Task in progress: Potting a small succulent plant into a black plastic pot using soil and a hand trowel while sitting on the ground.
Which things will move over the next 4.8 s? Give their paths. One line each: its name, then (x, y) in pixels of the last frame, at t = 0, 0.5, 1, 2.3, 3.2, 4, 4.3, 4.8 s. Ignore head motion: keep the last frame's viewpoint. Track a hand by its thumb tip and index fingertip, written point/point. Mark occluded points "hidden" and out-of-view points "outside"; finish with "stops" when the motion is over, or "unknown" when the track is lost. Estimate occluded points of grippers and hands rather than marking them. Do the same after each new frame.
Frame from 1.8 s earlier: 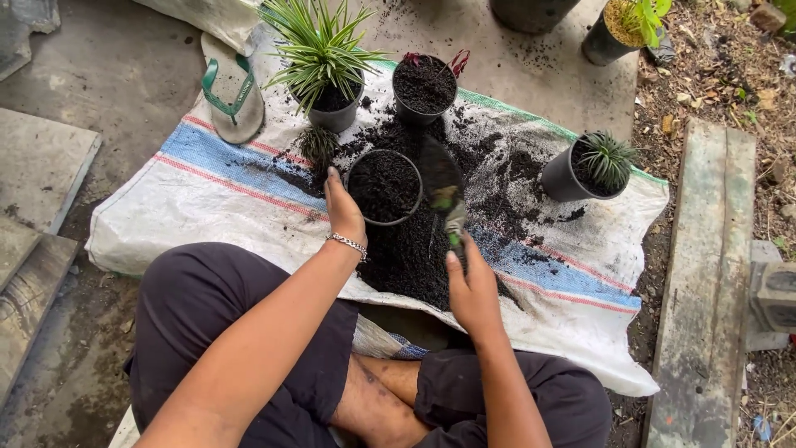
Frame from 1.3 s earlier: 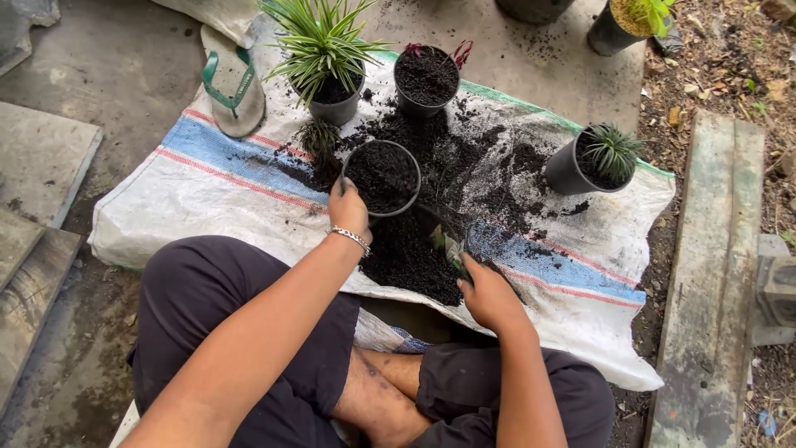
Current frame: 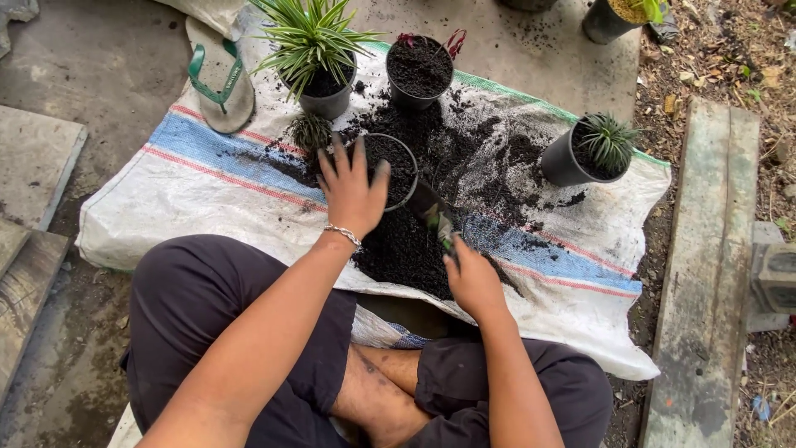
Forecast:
hand trowel with green handle: (435, 219) (436, 255) (458, 190) (463, 207) (464, 211) (436, 270) (422, 269) (442, 255)
left hand: (389, 161)/(360, 138) (418, 206)/(415, 159) (412, 190)/(371, 135) (430, 213)/(417, 161) (423, 200)/(406, 152) (340, 138)/(337, 142) (354, 144)/(344, 140) (338, 141)/(339, 148)
right hand: (447, 258)/(453, 237) (471, 286)/(468, 271) (466, 245)/(468, 227) (473, 248)/(479, 236) (474, 243)/(484, 236) (465, 308)/(464, 291) (447, 299)/(442, 286) (473, 279)/(472, 289)

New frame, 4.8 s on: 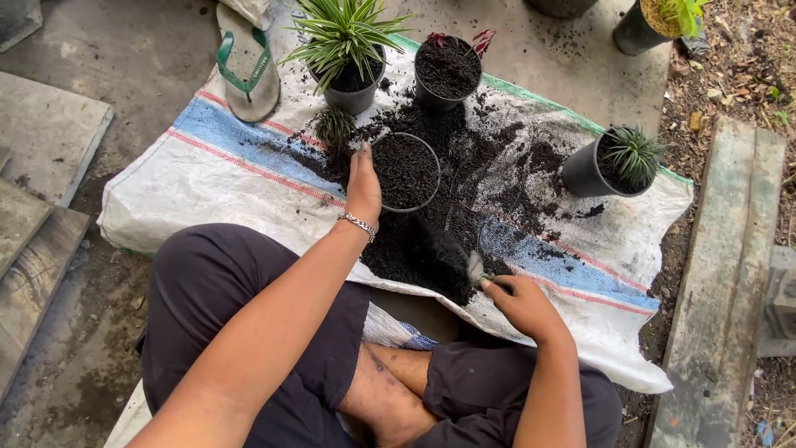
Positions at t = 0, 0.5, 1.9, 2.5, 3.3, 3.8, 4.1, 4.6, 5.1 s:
black plastic pot of soil: (403, 172) (406, 174) (450, 209) stops
hand trowel with green handle: (456, 260) (485, 222) (467, 223) (494, 205) (452, 243) (459, 217) (488, 212) (501, 220) (452, 232)
left hand: (364, 141)/(362, 147) (374, 158)/(373, 159) (409, 164)/(422, 157) (439, 179)/(436, 156) (375, 160)/(423, 164) (397, 162)/(416, 162) (441, 181)/(434, 164) (472, 217)/(455, 178) (414, 164)/(424, 155)
right hand: (487, 286)/(485, 296) (496, 257)/(490, 263) (485, 262)/(486, 252) (498, 256)/(511, 239) (492, 286)/(491, 270) (492, 255)/(494, 247) (516, 251)/(512, 247) (530, 258)/(530, 244) (489, 271)/(482, 249)

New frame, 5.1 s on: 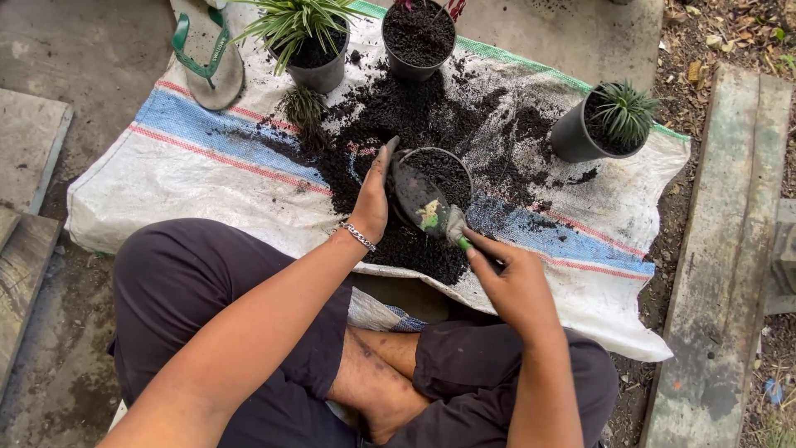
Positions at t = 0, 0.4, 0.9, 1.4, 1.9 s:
hand trowel with green handle: (433, 217) (475, 229) (466, 198) (500, 190) (516, 187)
left hand: (386, 147)/(400, 135) (407, 158)/(410, 143) (448, 219)/(439, 164) (468, 218)/(458, 164) (472, 190)/(470, 161)
right hand: (473, 256)/(466, 233) (526, 264)/(522, 245) (501, 236)/(496, 221) (533, 227)/(524, 214) (543, 228)/(538, 213)

